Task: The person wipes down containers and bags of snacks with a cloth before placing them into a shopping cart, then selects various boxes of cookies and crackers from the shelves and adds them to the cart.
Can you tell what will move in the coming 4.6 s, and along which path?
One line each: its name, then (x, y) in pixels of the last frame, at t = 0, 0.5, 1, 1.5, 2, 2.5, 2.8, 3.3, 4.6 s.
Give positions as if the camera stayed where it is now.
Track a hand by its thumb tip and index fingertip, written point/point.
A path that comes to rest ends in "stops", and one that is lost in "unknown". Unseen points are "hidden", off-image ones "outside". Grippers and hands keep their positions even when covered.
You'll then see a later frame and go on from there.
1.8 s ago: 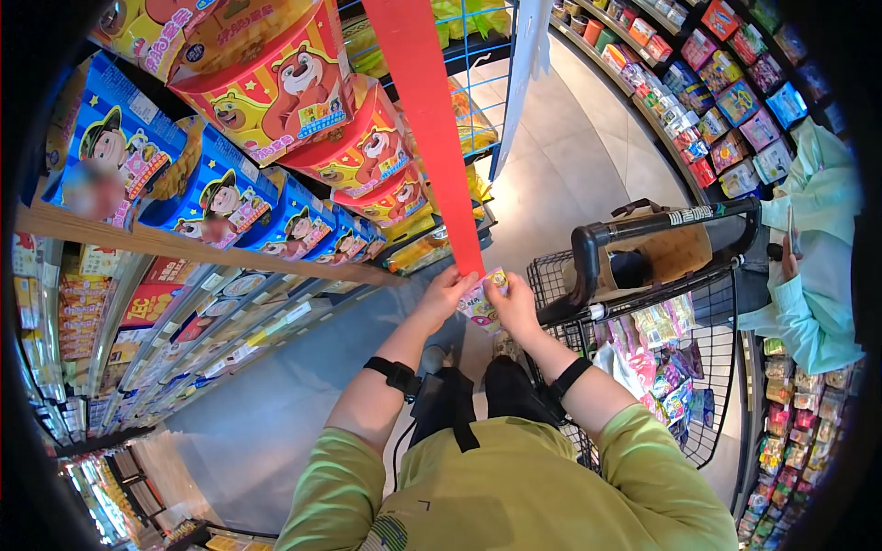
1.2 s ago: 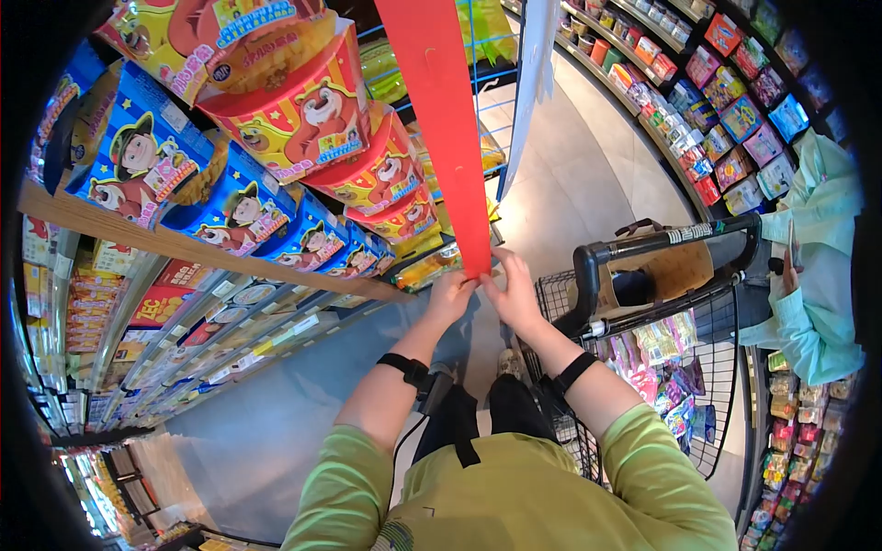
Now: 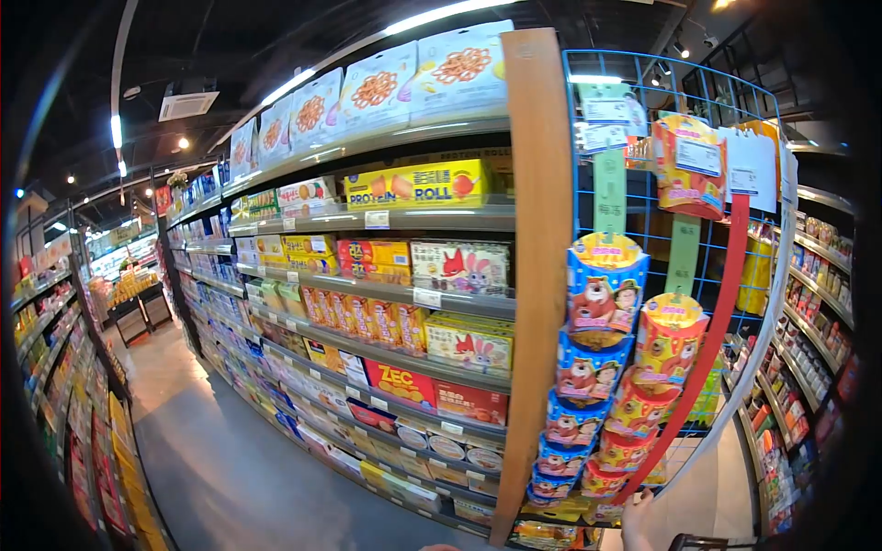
red plastic hanging strip: (711, 344) (651, 362) (651, 362) hidden hidden hidden hidden hidden hidden

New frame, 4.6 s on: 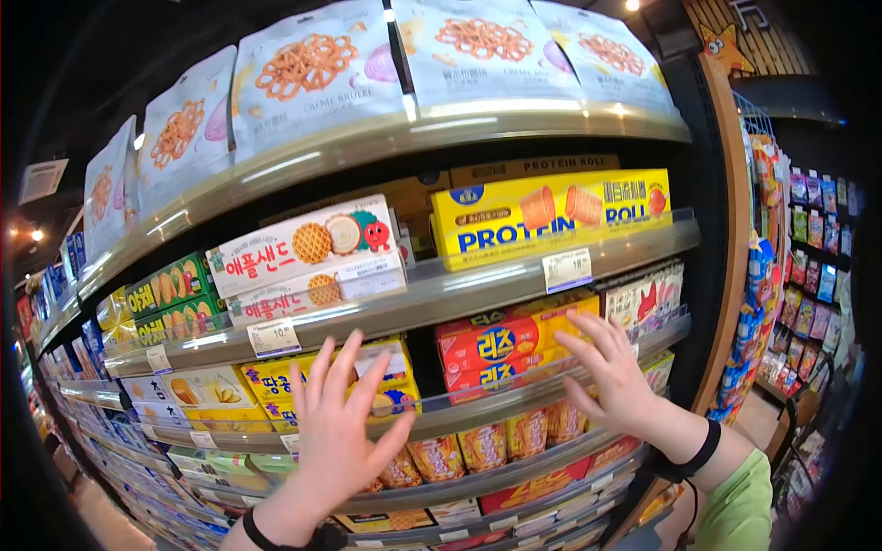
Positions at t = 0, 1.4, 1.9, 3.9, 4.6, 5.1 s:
left hand: (403, 420)/(384, 360) (226, 296)/(221, 291) (224, 298)/(215, 288) outside (565, 539)/(554, 523) (489, 377)/(459, 335)
right hand: (570, 382)/(564, 337) (376, 232)/(399, 206) (374, 234)/(400, 197) outside (706, 514)/(703, 514) (594, 367)/(587, 335)

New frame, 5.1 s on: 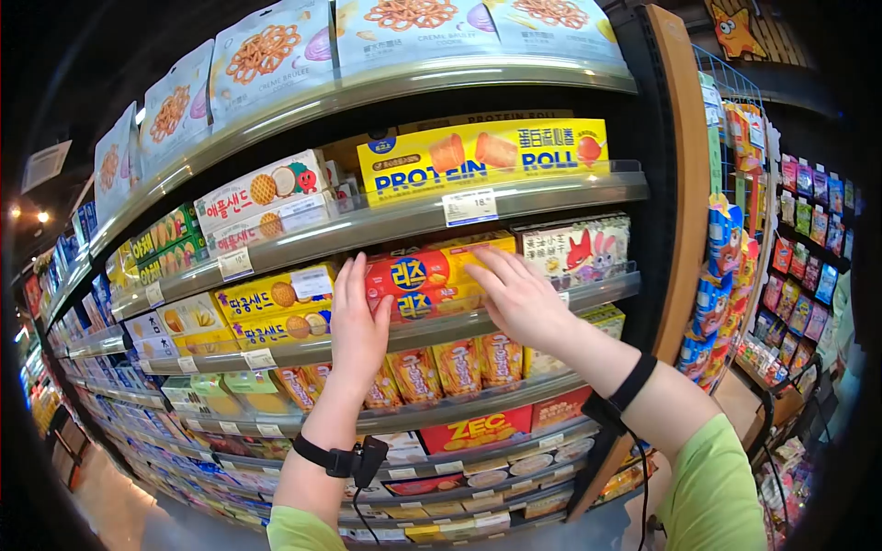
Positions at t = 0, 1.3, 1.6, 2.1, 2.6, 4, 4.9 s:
pair of red and yellow Ritz cracker boxes: (438, 280) (418, 277) (418, 279) (419, 286) (424, 284) (455, 277) (444, 279)
left hand: (390, 299)/(361, 258) (383, 288)/(365, 264) (380, 278)/(352, 260) (384, 285)/(358, 278) (388, 283)/(364, 280) (432, 277)/(425, 247) (404, 291)/(369, 252)
right hand: (493, 301)/(479, 267) (468, 273)/(458, 234) (470, 277)/(460, 232) (480, 282)/(469, 241) (463, 290)/(458, 242) (514, 265)/(510, 237) (509, 271)/(508, 221)

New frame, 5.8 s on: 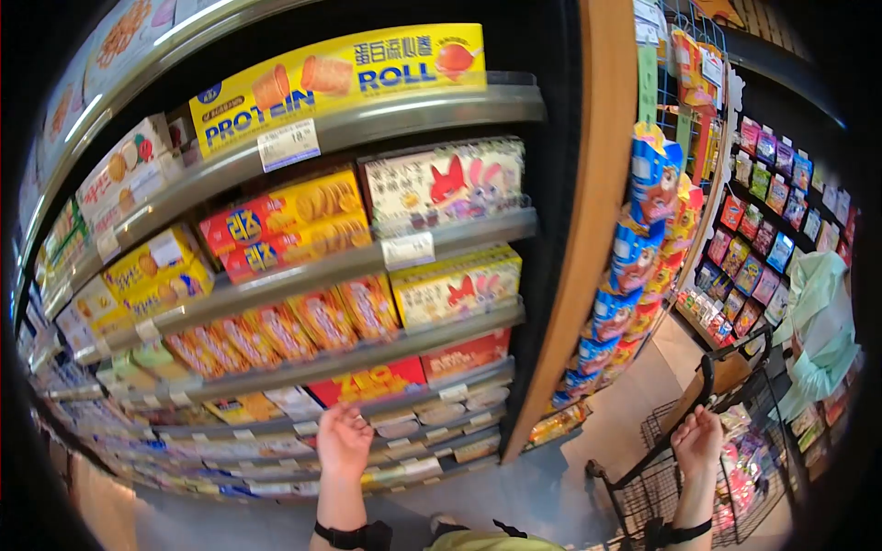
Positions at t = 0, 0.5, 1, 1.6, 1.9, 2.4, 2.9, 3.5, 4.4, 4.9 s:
yellow fox-and-rabbit biscuit boxes: (456, 287) (456, 287) (456, 287) (456, 287) (456, 287) (455, 287) (461, 299) (591, 416) (750, 502) (746, 508)
left hand: (340, 408)/(345, 408) (575, 493)/(579, 493) (549, 520)/(543, 513) (567, 472)/(555, 461) (566, 441)/(554, 423) (461, 303)/(437, 261) (457, 322)/(448, 279) (554, 405)/(550, 378) (747, 495)/(745, 485) (631, 506)/(619, 491)
right hand: (707, 411)/(701, 410) (732, 491)/(728, 492) (684, 486)/(681, 479) (651, 490)/(645, 474) (636, 467)/(626, 452) (501, 301)/(489, 255) (507, 303)/(491, 271) (644, 422)/(629, 405) (749, 516)/(753, 519) (708, 500)/(706, 491)

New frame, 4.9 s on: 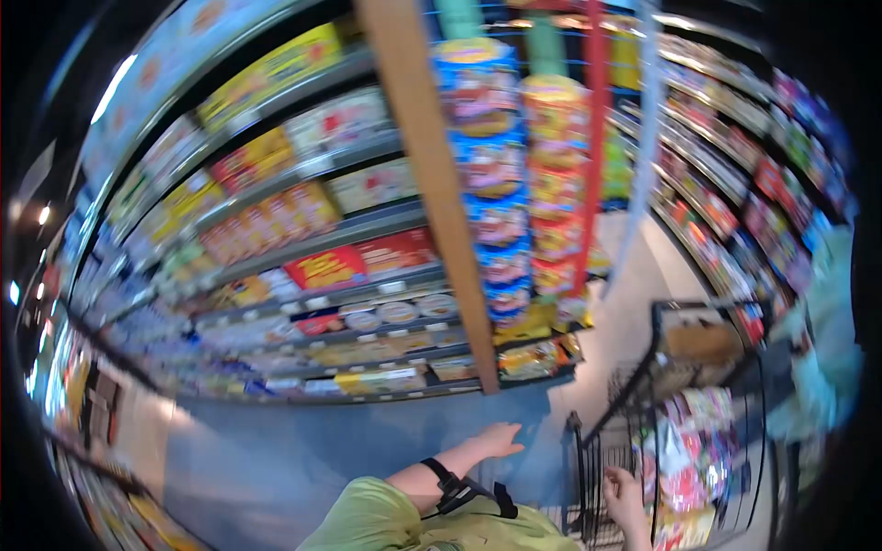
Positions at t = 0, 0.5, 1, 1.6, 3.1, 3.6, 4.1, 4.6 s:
white and green fox-and-rabbit biscuit boxes: (339, 124) (339, 124) (339, 124) (332, 120) (506, 424) (687, 515) (690, 485) (690, 485)
left hand: (522, 448)/(519, 427) (315, 342)/(310, 332) (259, 210)/(252, 194) (291, 131)/(281, 113) (463, 381)/(476, 386) (677, 498)/(668, 485) (598, 473)/(598, 469) (349, 385)/(354, 382)
right hand: (607, 484)/(610, 471) (369, 350)/(370, 336) (296, 178)/(289, 153) (324, 123)/(320, 94) (531, 456)/(545, 453) (715, 536)/(713, 535) (694, 512)/(708, 502) (443, 404)/(446, 384)

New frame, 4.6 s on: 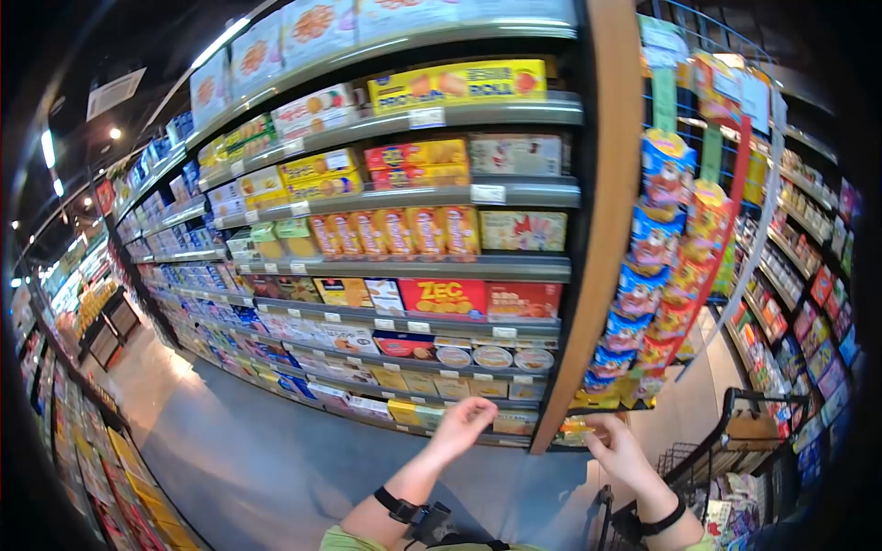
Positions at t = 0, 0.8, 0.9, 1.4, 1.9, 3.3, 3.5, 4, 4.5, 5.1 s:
pair of red and yellow Ritz cracker boxes: (416, 164) (416, 165) (418, 166) (415, 156) (454, 271) (703, 511) (706, 502) (706, 502) (706, 502) hidden
left hand: (493, 412)/(494, 410) (363, 163)/(356, 168) (370, 151)/(360, 162) (370, 169)/(368, 164) (385, 279)/(381, 268) (731, 491)/(724, 484) (710, 507)/(709, 497) (499, 500)/(493, 481) (308, 365)/(307, 354) (280, 179)/(280, 182)
right hand: (589, 439)/(591, 423) (449, 159)/(476, 148) (445, 154)/(472, 150) (439, 164)/(466, 143) (490, 263)/(505, 246) (723, 538)/(716, 540) (725, 533)/(723, 531) (590, 487)/(592, 476) (369, 343)/(375, 327) (338, 179)/(351, 157)

